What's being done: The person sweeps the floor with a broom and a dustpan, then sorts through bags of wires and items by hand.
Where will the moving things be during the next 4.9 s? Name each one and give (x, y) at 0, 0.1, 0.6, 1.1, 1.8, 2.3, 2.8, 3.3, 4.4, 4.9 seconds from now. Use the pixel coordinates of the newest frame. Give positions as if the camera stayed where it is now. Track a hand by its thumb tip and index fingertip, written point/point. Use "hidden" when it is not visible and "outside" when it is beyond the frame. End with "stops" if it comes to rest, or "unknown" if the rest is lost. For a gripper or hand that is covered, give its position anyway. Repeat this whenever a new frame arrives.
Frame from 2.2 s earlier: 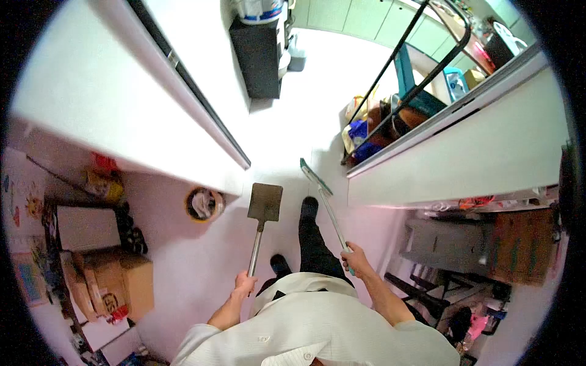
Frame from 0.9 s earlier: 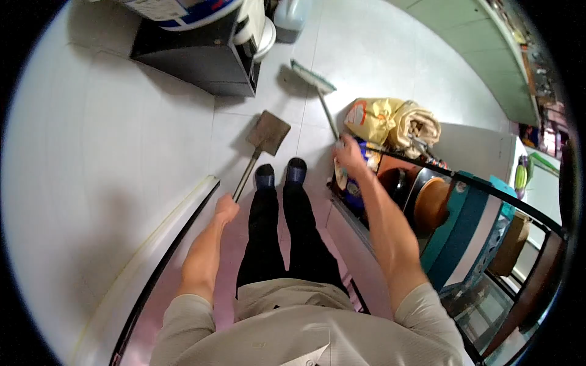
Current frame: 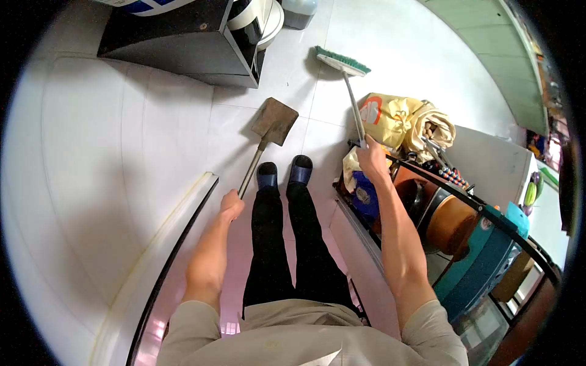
green-bristled broom: (349, 87) (332, 97) (342, 123) (414, 89) (464, 61) (490, 74) (502, 102) (503, 90) (515, 108) (506, 122)
metal shovel-style dustpan: (266, 137) (266, 137) (267, 133) (300, 109) outside (466, 6) (505, 51) (508, 58) (508, 75) (512, 89)
left hand: (237, 204)/(238, 199) (237, 202)/(237, 197) (231, 200)/(230, 197) (228, 207)/(226, 202) (370, 31)/(364, 28) outside (494, 28)/(493, 26) (507, 44)/(506, 42) (517, 67)/(515, 65) (523, 83)/(522, 81)
right hand: (360, 152)/(365, 140) (353, 161)/(354, 149) (360, 228)/(366, 210) (390, 192)/(390, 178) (447, 75)/(445, 78) (480, 92)/(478, 95) (497, 105)/(494, 108) (502, 97)/(499, 98) (512, 117)/(512, 118) (510, 133)/(508, 134)

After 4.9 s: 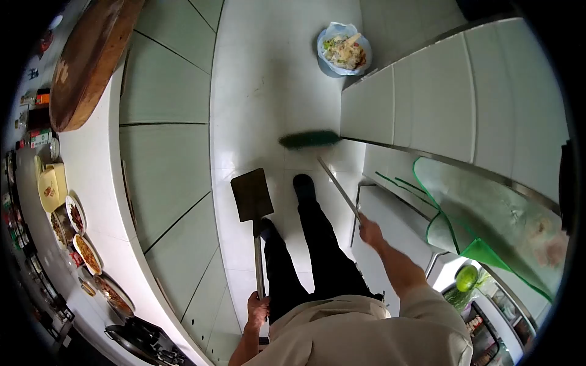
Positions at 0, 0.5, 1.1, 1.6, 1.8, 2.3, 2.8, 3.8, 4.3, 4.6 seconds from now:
green-bristled broom: (323, 165) (323, 139) (263, 163) (230, 122) (258, 132) (297, 56) (292, 15) (254, 51) (229, 42) (241, 60)
metal shovel-style dustpan: (255, 216) (255, 212) (241, 228) (228, 228) (221, 217) (227, 172) (237, 134) (228, 124) (228, 126) (226, 132)
left hand: (268, 297)/(265, 297) (269, 298)/(264, 296) (274, 311)/(269, 311) (255, 307)/(252, 306) (243, 298)/(240, 295) (239, 264)/(235, 262) (244, 226)/(239, 226) (225, 189)/(223, 188) (223, 187)/(221, 187) (222, 195)/(221, 195)
right hand: (360, 226)/(360, 212) (363, 213)/(362, 197) (319, 213)/(313, 197) (270, 165)/(270, 152) (300, 182)/(300, 167) (302, 102)/(306, 98) (301, 45)/(305, 45) (296, 84)/(296, 76) (270, 68)/(267, 59) (311, 65)/(299, 57)

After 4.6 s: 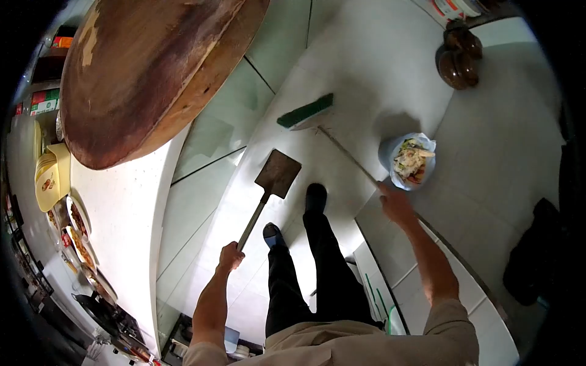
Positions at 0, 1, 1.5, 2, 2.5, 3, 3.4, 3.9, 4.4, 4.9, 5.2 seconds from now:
green-bristled broom: (326, 134) (362, 112) (316, 161) (319, 165) (311, 167) (290, 153) (298, 174) (266, 208) (258, 230) (249, 235) (312, 235)
metal shovel-style dustpan: (268, 190) (282, 179) (290, 172) (286, 174) (279, 185) (246, 213) (240, 215) (249, 211) (234, 227) (241, 220) (249, 222)
left hand: (241, 254)/(240, 252) (248, 240)/(246, 238) (253, 228)/(251, 225) (246, 230)/(245, 226) (246, 243)/(245, 238) (227, 275)/(226, 272) (220, 271)/(219, 269) (224, 263)/(223, 258) (212, 277)/(212, 273) (213, 269)/(211, 264) (218, 273)/(216, 272)
right hand: (383, 197)/(380, 179) (417, 175)/(415, 160) (369, 246)/(369, 235) (351, 249)/(350, 241) (340, 249)/(343, 240) (316, 224)/(323, 207) (348, 248)/(352, 233) (308, 289)/(312, 278) (305, 292)/(309, 279) (278, 305)/(281, 296) (313, 319)/(317, 309)

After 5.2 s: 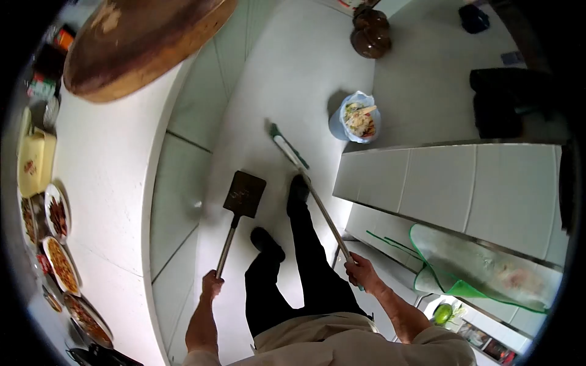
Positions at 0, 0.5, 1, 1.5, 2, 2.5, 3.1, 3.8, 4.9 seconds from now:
green-bristled broom: (306, 179) (345, 182) (363, 145) (391, 106) (364, 14) (370, 3) outside outside outside
metal shovel-style dustpan: (238, 212) (329, 142) (405, 117) (407, 102) (397, 13) outside outside outside outside
left hand: (222, 279)/(220, 279) (280, 237)/(269, 233) (376, 169)/(367, 170) (379, 142)/(371, 144) (365, 30)/(358, 28) outside outside outside outside
right hand: (346, 265)/(343, 257) (356, 255)/(351, 253) (383, 225)/(375, 222) (419, 190)/(412, 187) (417, 72)/(407, 75) (392, 32)/(390, 36) outside outside outside

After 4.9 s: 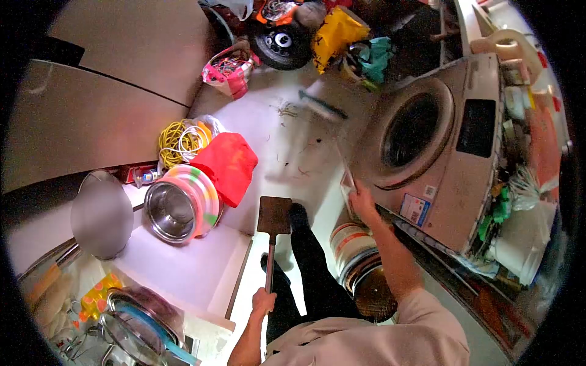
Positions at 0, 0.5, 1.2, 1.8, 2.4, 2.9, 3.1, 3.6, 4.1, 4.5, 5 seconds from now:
green-bristled broom: (333, 133) (301, 116) (280, 111) (266, 119) (212, 115) (270, 139) (279, 108) (293, 144) (274, 144) (304, 141) (311, 177)
metal shovel-style dustpan: (274, 231) (269, 231) (267, 229) (260, 225) (258, 228) (259, 227) (258, 226) (256, 229) (260, 229) stops
left hand: (274, 294)/(268, 294) (275, 292)/(268, 294) (273, 289)/(266, 290) (267, 285)/(263, 287) (267, 287)/(262, 289) (262, 286)/(259, 286) stops
right hand: (350, 188)/(349, 179) (319, 170)/(319, 161) (311, 161)/(310, 149) (308, 183)/(306, 166) (260, 143)/(255, 134) (337, 185)/(331, 169) (339, 161)/(336, 148) (342, 195)/(341, 183) (335, 190)/(326, 174) (361, 196)/(358, 180) (340, 233)/(341, 223)

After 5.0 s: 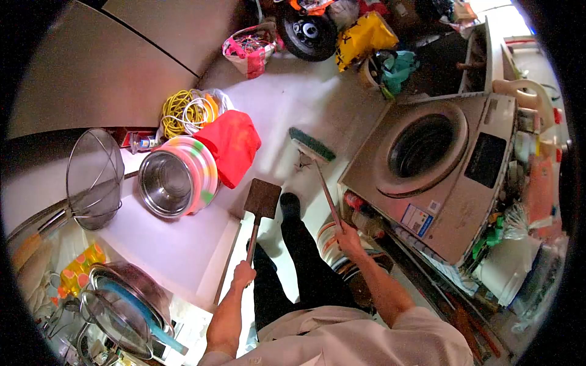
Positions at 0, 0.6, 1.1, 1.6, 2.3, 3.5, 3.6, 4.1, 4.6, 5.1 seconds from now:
green-bristled broom: (320, 171) (317, 97) (334, 138) (324, 166) (304, 140) (318, 221) (314, 223) (292, 215) (298, 237) (294, 249)
metal shovel-style dustpan: (259, 214) (261, 211) (266, 208) (266, 210) (268, 214) (258, 278) (256, 281) (251, 285) (249, 278) (253, 271)
left hand: (251, 271)/(247, 269) (253, 271)/(247, 269) (256, 267)/(252, 267) (260, 267)/(256, 267) (263, 270)/(259, 269) (248, 326)/(243, 323) (247, 327)/(243, 324) (241, 327)/(236, 324) (236, 317)/(233, 313) (238, 312)/(234, 307)
right hand: (339, 231)/(340, 222) (317, 144)/(318, 138) (352, 208)/(357, 193) (339, 228)/(344, 217) (329, 202)/(332, 191) (320, 263)/(324, 257) (319, 268)/(322, 260) (308, 255)/(311, 243) (322, 292)/(327, 281) (306, 296)/(310, 286)

